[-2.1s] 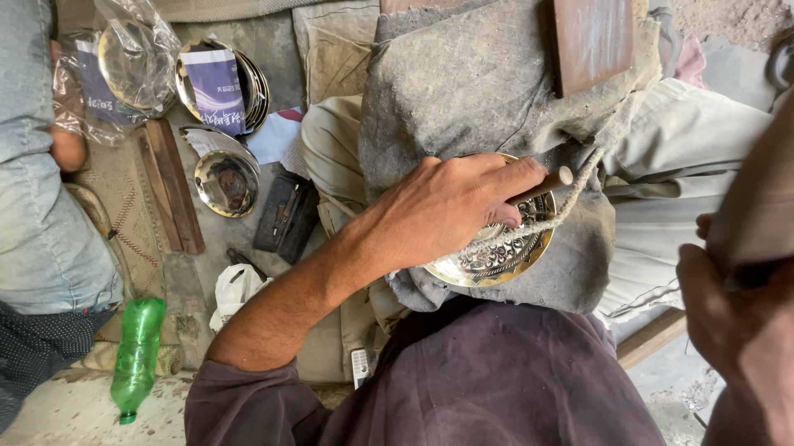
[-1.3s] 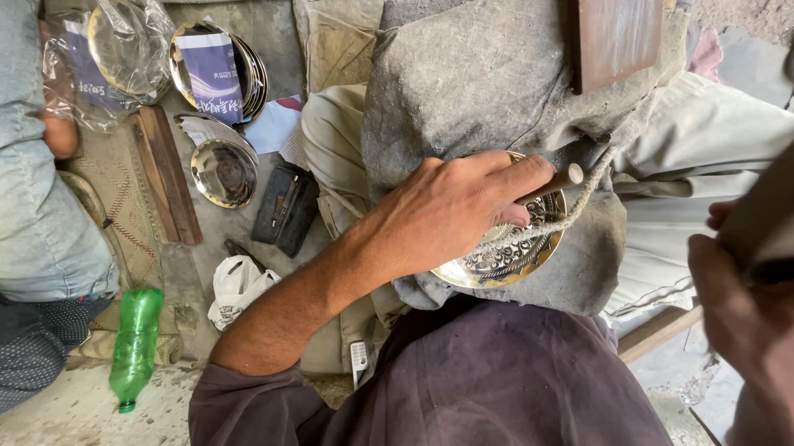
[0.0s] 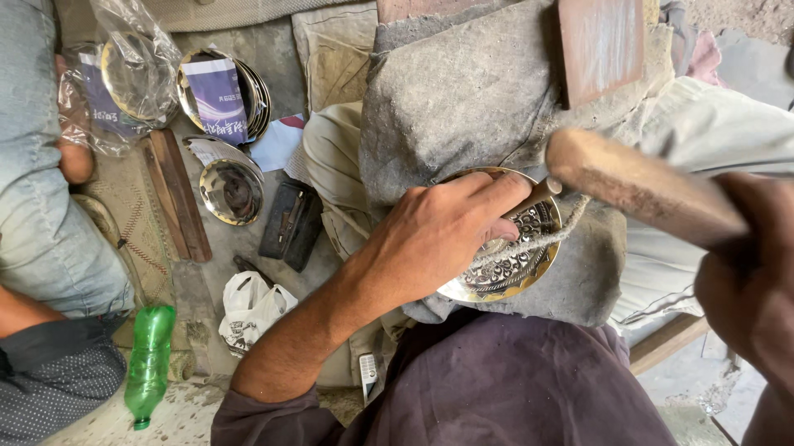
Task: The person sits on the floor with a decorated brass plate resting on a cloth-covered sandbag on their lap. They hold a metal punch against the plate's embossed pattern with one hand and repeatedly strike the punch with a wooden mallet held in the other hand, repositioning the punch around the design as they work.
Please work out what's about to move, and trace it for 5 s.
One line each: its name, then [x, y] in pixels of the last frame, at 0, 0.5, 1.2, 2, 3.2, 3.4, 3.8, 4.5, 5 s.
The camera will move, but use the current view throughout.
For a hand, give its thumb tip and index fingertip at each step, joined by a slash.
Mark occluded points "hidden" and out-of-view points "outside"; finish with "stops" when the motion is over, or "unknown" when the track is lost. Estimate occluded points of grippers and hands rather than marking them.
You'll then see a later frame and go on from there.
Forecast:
metal punch: [533, 197] [520, 190] [510, 192] [504, 195] [491, 185] [491, 185] [496, 185] [487, 187] [481, 190]
wooden mallet: [651, 188] [749, 135] [680, 160] [658, 139] [734, 112] [721, 102] [722, 72] [684, 101] [633, 125]
left hand: [504, 221]/[523, 186] [512, 223]/[514, 182] [509, 223]/[506, 185] [510, 224]/[498, 189] [501, 215]/[484, 181] [499, 215]/[484, 185] [504, 217]/[487, 183] [497, 216]/[480, 187] [495, 215]/[475, 188]
right hand: [717, 242]/[709, 218] [718, 228]/[711, 196] [712, 219]/[701, 185] [713, 214]/[698, 174] [716, 182]/[691, 137] [721, 185]/[694, 138] [731, 170]/[699, 120] [738, 160]/[700, 107] [744, 153]/[705, 96]

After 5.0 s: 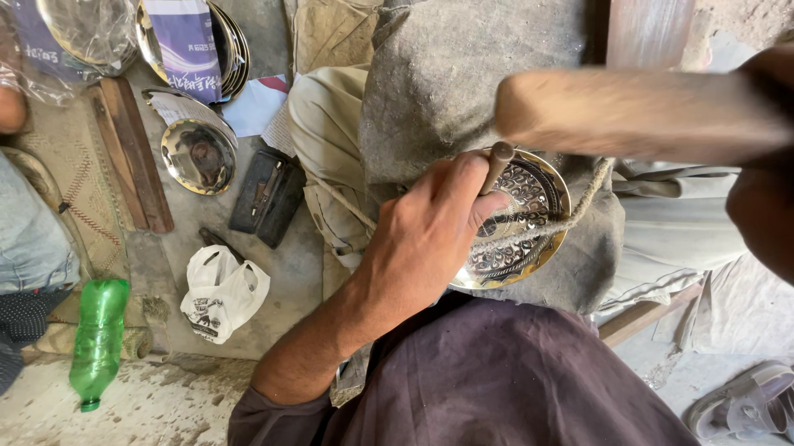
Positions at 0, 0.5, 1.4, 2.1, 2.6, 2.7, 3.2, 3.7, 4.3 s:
metal punch: [494, 170] [491, 169] [491, 173] [556, 173] [558, 179] [556, 183] [553, 178] [549, 180] [541, 169]
wooden mallet: [645, 115] [680, 83] [641, 152] [746, 193] [731, 177] [710, 185] [654, 185] [726, 175] [727, 198]
left hand: [506, 198]/[488, 168] [504, 201]/[483, 166] [499, 195]/[479, 174] [534, 207]/[562, 161] [516, 195]/[553, 169] [513, 194]/[553, 171] [529, 205]/[552, 165] [526, 212]/[550, 169] [523, 205]/[533, 164]
right hand: [751, 152]/[724, 90] [752, 151]/[720, 87] [731, 222]/[733, 175] [690, 267]/[710, 249] [701, 240]/[719, 188] [694, 239]/[716, 190] [695, 244]/[702, 210] [681, 238]/[693, 212] [687, 237]/[700, 204]

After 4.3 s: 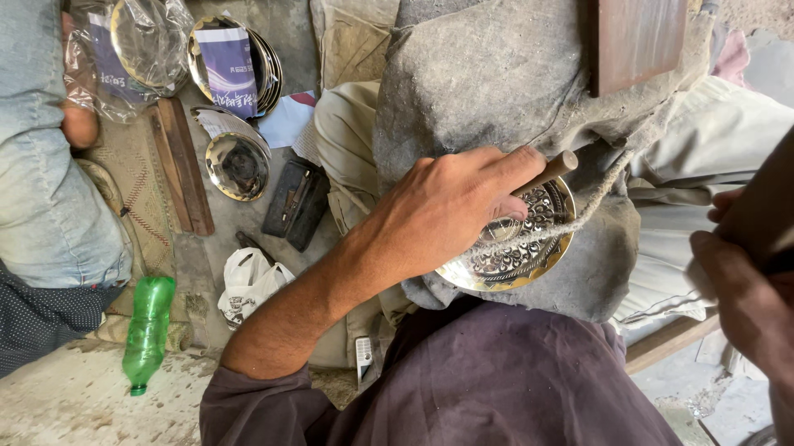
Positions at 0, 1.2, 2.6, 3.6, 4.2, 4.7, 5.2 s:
metal punch: [546, 173] [522, 177] [521, 160] [514, 159] [513, 157] stops
wooden mallet: [763, 204] [679, 151] [753, 112] outside [712, 114] [682, 129] [700, 117]
left hand: [529, 210]/[538, 169] [520, 206]/[517, 166] [521, 197]/[511, 157] [517, 191]/[505, 155] [512, 195]/[500, 159] stops
right hand: [719, 247]/[732, 211] [733, 216]/[730, 160] [779, 188]/[776, 137] [770, 173]/[766, 118] outside/[775, 116] [792, 160]/[775, 114] [785, 154]/[769, 112]

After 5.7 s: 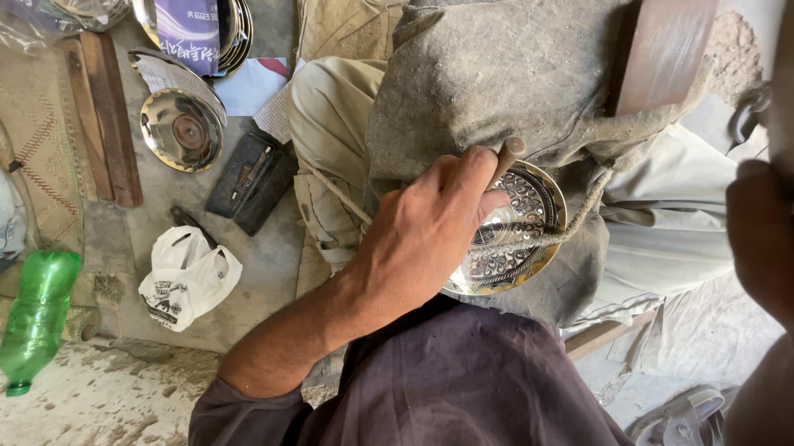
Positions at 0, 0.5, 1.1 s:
metal punch: [502, 162] [501, 169] [401, 210]
wooden mallet: [783, 111] [739, 123] [765, 330]
left hand: [503, 198]/[489, 171] [506, 196]/[492, 168] [434, 238]/[421, 213]
right hand: [731, 191]/[731, 155] [731, 195]/[733, 163] outside

